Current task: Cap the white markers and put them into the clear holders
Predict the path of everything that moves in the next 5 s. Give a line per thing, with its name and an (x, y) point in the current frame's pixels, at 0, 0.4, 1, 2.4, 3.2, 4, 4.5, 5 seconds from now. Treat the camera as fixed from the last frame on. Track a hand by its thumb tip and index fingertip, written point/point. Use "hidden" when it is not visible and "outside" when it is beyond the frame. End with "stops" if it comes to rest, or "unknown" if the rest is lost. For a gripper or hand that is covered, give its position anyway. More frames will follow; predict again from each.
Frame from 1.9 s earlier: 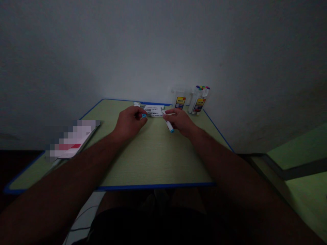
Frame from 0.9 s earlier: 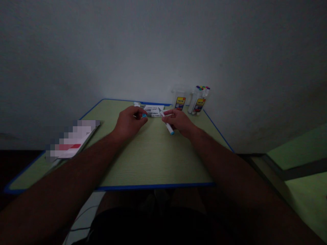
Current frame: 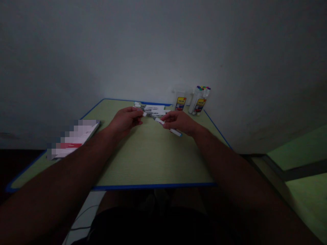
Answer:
white marker with light blue end: (167, 126) (166, 127) (165, 127) (164, 128) (162, 125) (157, 115) stops
white cap with light blue tip: (144, 114) (148, 117) (151, 121) (149, 121) (145, 119) (139, 115) stops
left hand: (145, 113)/(141, 113) (150, 116)/(145, 116) (153, 120)/(148, 121) (153, 122)/(152, 121) (154, 123)/(153, 120) (150, 116)/(147, 114) (150, 117)/(147, 117) (152, 116)/(151, 112)
right hand: (162, 128)/(161, 121) (161, 130)/(160, 124) (161, 130)/(160, 124) (158, 129)/(158, 123) (159, 125)/(160, 122) (166, 115)/(170, 116) (167, 116)/(169, 113) (165, 121)/(167, 116)

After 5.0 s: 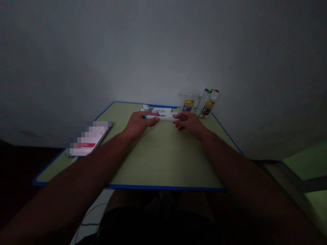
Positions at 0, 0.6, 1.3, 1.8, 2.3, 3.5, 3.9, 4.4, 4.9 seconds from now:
left hand: (160, 119)/(159, 115) (158, 115)/(157, 114) (153, 119)/(152, 117) (154, 118)/(153, 116) (155, 115)/(152, 113) (155, 115)/(151, 114) stops
right hand: (173, 123)/(175, 119) (172, 123)/(174, 119) (171, 120)/(174, 114) (173, 115)/(175, 113) (172, 121)/(174, 117) (172, 117)/(176, 113) stops

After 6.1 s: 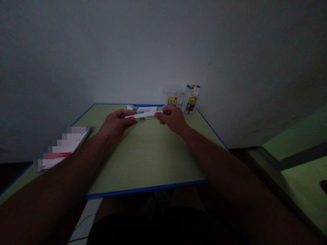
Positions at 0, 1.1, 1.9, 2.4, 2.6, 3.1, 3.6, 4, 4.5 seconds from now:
white marker with light blue end: (146, 114) (149, 115) (152, 115) (152, 115) (151, 115) (152, 114) (140, 118) (139, 115) (148, 122)
white cap with light blue tip: (129, 117) (131, 117) (132, 115) (132, 117) (132, 117) (132, 113) (124, 104) (144, 107) (158, 115)
left hand: (136, 119)/(132, 115) (139, 118)/(136, 115) (137, 116)/(133, 113) (139, 118)/(134, 117) (138, 118)/(134, 117) (140, 117)/(136, 112) (139, 112)/(136, 115) (143, 117)/(142, 118) (146, 128)/(150, 122)
right hand: (153, 114)/(160, 116) (157, 115)/(159, 111) (161, 113)/(164, 112) (161, 115)/(165, 114) (161, 115)/(164, 115) (162, 114)/(165, 118) (158, 117)/(159, 122) (158, 115)/(160, 120) (156, 117)/(155, 113)

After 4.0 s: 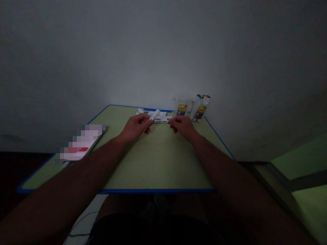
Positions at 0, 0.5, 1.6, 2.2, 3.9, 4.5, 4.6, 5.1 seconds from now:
white marker with light blue end: (151, 119) (158, 126) (163, 119) (165, 119) (209, 102) (203, 106) (204, 106) hidden
white cap with light blue tip: (157, 112) (168, 120) (178, 114) (179, 112) (213, 93) (207, 96) (207, 96) hidden
left hand: (155, 121)/(153, 122) (156, 131)/(159, 126) (151, 125)/(153, 120) (153, 126)/(154, 122) (156, 136)/(157, 132) stops
right hand: (168, 120)/(169, 125) (166, 122)/(165, 118) (178, 112)/(180, 112) (179, 110)/(183, 110) (210, 93)/(212, 91) (209, 97)/(208, 96) (209, 97)/(208, 96) (205, 94)/(203, 94)

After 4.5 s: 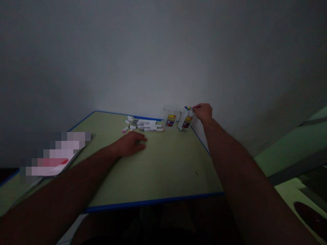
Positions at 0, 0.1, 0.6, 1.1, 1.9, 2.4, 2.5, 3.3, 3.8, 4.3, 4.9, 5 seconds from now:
left hand: (145, 145)/(147, 141) (146, 145)/(147, 140) (146, 145)/(147, 141) (145, 145)/(146, 141) (116, 122)/(118, 120) (118, 125)/(121, 124) (119, 126)/(122, 124) (125, 129)/(128, 126) (128, 130)/(130, 128) (129, 133)/(132, 129) (128, 137)/(133, 134) (130, 136)/(132, 134)
right hand: (194, 109)/(193, 108) (194, 109)/(194, 108) (191, 107)/(189, 107) (168, 120)/(168, 126) (166, 124)/(167, 128) (166, 127)/(162, 126) (166, 129)/(161, 126) (157, 135)/(154, 128) (158, 135)/(154, 130) (158, 136)/(155, 133) (159, 133)/(157, 130) (159, 133)/(157, 130)

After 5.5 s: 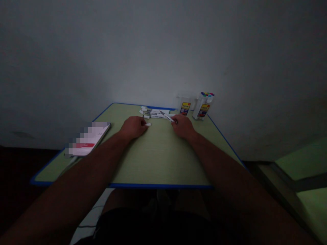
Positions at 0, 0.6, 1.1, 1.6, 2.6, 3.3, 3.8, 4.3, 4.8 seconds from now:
white cap with orange tip: (148, 125) (149, 120) stops
left hand: (147, 126)/(146, 127) (148, 123)/(147, 121) (149, 121)/(148, 118) (148, 120)/(145, 118) (149, 122)/(147, 120) stops

